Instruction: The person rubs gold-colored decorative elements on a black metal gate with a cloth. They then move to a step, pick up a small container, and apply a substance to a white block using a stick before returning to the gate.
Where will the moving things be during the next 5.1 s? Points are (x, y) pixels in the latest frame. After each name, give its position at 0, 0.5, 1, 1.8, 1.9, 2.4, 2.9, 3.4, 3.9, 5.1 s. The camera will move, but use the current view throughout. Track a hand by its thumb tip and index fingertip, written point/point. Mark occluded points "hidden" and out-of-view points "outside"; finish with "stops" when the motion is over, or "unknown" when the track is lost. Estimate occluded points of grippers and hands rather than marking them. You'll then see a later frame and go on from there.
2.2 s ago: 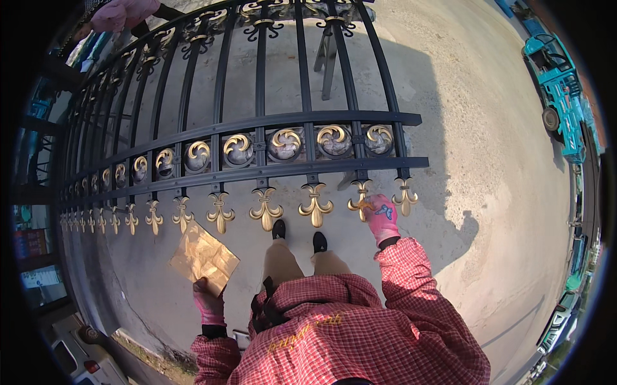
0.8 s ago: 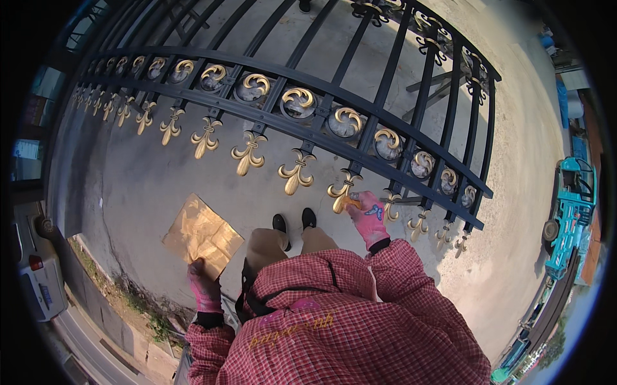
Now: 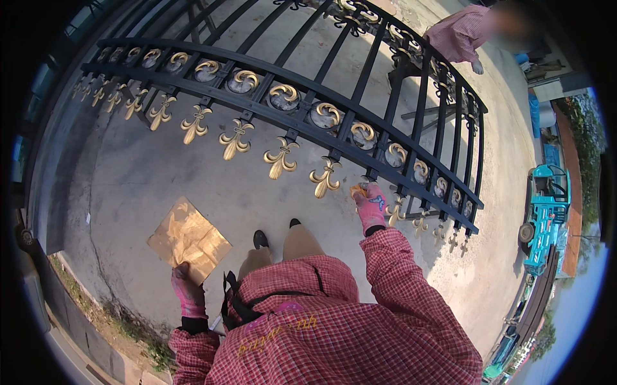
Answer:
gold-smeared cardboard palette: (189, 241) (156, 239) (130, 223) (83, 207) (81, 206) (52, 179) (48, 123) (49, 96) (60, 69) outside
paint-soaked orange sponge: (357, 192) (323, 190) (290, 168) (184, 120) (174, 118) (88, 123) (40, 119) (42, 97) (56, 74) outside
black metal fence panel with gold ornaments: (318, 77) (318, 77) (318, 77) (318, 77) (318, 77) (318, 77) (318, 77) (318, 77) (318, 77) (180, 4)
left hand: (181, 266)/(187, 264) (153, 265)/(157, 260) (125, 246)/(129, 245) (79, 227)/(84, 227) (77, 227)/(81, 226) (47, 196)/(51, 194) (43, 137)/(47, 132) (43, 107)/(48, 102) (52, 75)/(58, 73) outside
right hand: (353, 198)/(357, 193) (322, 197)/(323, 192) (290, 171)/(295, 166) (181, 125)/(187, 115) (172, 127)/(177, 117) (87, 120)/(91, 116) (39, 121)/(42, 111) (42, 100)/(43, 94) (60, 53)/(60, 56) (132, 42)/(135, 43)

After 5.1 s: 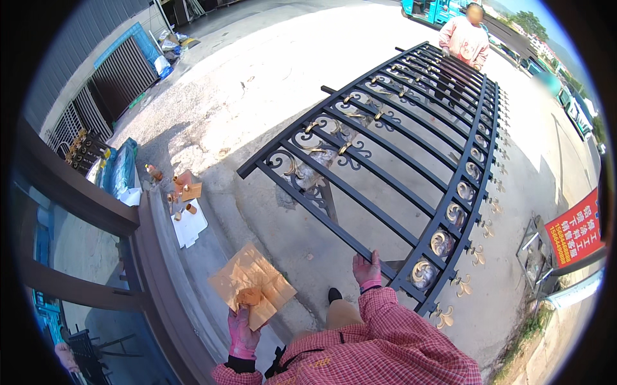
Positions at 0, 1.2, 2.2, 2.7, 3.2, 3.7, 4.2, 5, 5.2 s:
gold-smeared cardboard palette: (252, 283) (207, 229) (198, 271) (195, 284) (190, 274) (189, 239) (184, 198) (167, 187) (168, 201)
paint-soaked orange sponge: (249, 296) (202, 235) (194, 277) (194, 289) (192, 285) (187, 247) (181, 199) (158, 166) (157, 163)
black metal fence panel with gold ornaments: (415, 154) (505, 128) (432, 71) (378, 133) (383, 122) (357, 126) (240, 99) stops
left hand: (241, 304)/(240, 292) (194, 241)/(200, 235) (193, 285)/(194, 278) (191, 297)/(192, 292) (186, 291)/(188, 290) (180, 251)/(183, 250) (177, 208)/(178, 205) (162, 190)/(163, 190) (163, 204)/(163, 206)
right hand: (375, 253)/(371, 252) (560, 293)/(546, 286) (359, 159)/(377, 157) (332, 234)/(340, 224) (324, 233)/(334, 228) (328, 233)/(340, 227) (185, 193)/(187, 174) (164, 167)/(164, 168) (163, 163)/(164, 165)

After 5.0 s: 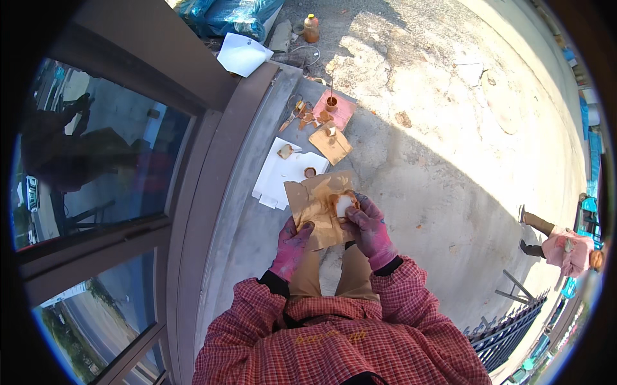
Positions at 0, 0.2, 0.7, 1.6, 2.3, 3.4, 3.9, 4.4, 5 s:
gold-smeared cardboard palette: (318, 208) (298, 205) (277, 215) (267, 204) stops
paint-soaked orange sponge: (344, 205) (350, 173) (327, 149) (296, 142) stops
white sponge block: (285, 151) (285, 151) (285, 151) (284, 148) (284, 158) (300, 152) (305, 152) (301, 153) (298, 155)
paint-stained scissors: (293, 115) (293, 115) (293, 115) (289, 113) (320, 148) (324, 159) (324, 161) (321, 162) (321, 153)
left hand: (308, 227)/(307, 212) (287, 220)/(284, 209) (274, 222)/(268, 221) (284, 156)/(277, 146) (279, 161)/(280, 156) (300, 160)/(294, 153) (305, 160)/(300, 154) (301, 156)/(298, 151) (297, 158)/(294, 152)
right hand: (350, 212)/(348, 194) (357, 179)/(352, 166) (330, 151)/(327, 144) (298, 103)/(291, 99) (322, 163)/(317, 141) (329, 176)/(320, 153) (330, 177)/(322, 157) (322, 169)/(327, 168) (321, 164)/(323, 165)

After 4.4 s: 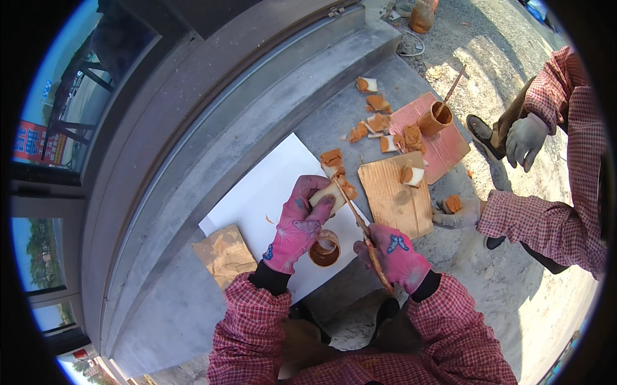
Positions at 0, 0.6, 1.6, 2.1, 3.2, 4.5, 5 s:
white sponge block: (330, 195) (321, 195) (327, 198) (326, 201) (301, 183) (334, 192) (332, 192)
paint-stained scissors: (365, 234) (375, 217) (367, 226) (365, 232) (373, 222) (362, 238) (361, 229)
left hand: (328, 200)/(326, 186) (317, 199)/(317, 184) (317, 208)/(321, 188) (317, 206)/(321, 190) (287, 187)/(289, 173) (328, 204)/(318, 185) (328, 195)/(321, 184)
right hand: (359, 245)/(370, 247) (363, 237)/(366, 239) (352, 252)/(374, 227) (352, 246)/(371, 245) (355, 249)/(373, 218) (346, 259)/(364, 236) (354, 242)/(365, 251)

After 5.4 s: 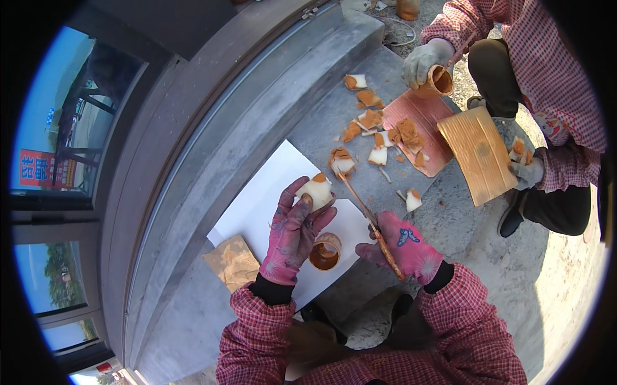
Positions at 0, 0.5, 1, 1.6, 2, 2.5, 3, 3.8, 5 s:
white sponge block: (315, 193) (328, 202) (318, 201) (318, 201) (319, 200) (318, 198) (324, 202) (323, 200) (308, 197)
left hand: (306, 198)/(307, 180) (321, 210)/(319, 187) (303, 203)/(314, 189) (298, 202)/(315, 193) (312, 205)/(310, 191) (313, 204)/(309, 186) (318, 211)/(312, 186) (316, 208)/(311, 185) (292, 200)/(305, 189)

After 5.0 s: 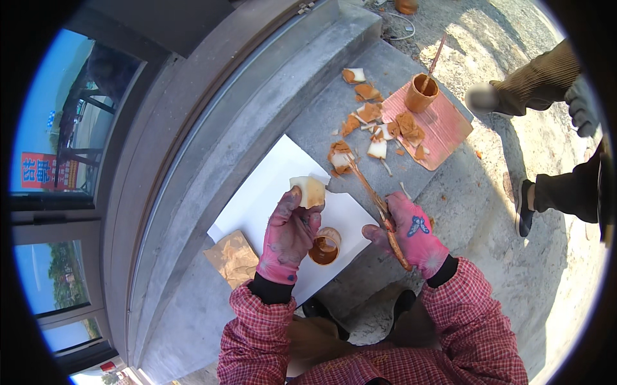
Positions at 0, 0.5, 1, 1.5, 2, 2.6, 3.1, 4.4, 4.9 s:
white sponge block: (308, 192) (311, 191) (324, 198) (319, 195) (324, 199) (325, 206) (315, 197) (316, 200) (317, 201)
paint-stained scissors: (384, 214) (369, 216) (370, 218) (382, 213) (374, 216) (373, 218) (379, 213) (382, 213) (369, 221)
left hand: (292, 194)/(305, 184) (301, 195)/(307, 180) (311, 198)/(321, 191) (296, 193)/(318, 177) (301, 194)/(322, 182) (311, 201)/(317, 187) (296, 192)/(312, 181) (295, 189)/(318, 186) (295, 192)/(317, 186)
right hand: (362, 234)/(387, 221) (359, 248)/(382, 217) (353, 241)/(380, 229) (363, 238)/(388, 218) (358, 243)/(380, 232) (360, 240)/(384, 231) (362, 241)/(387, 221) (362, 242)/(384, 221) (358, 256)/(381, 228)

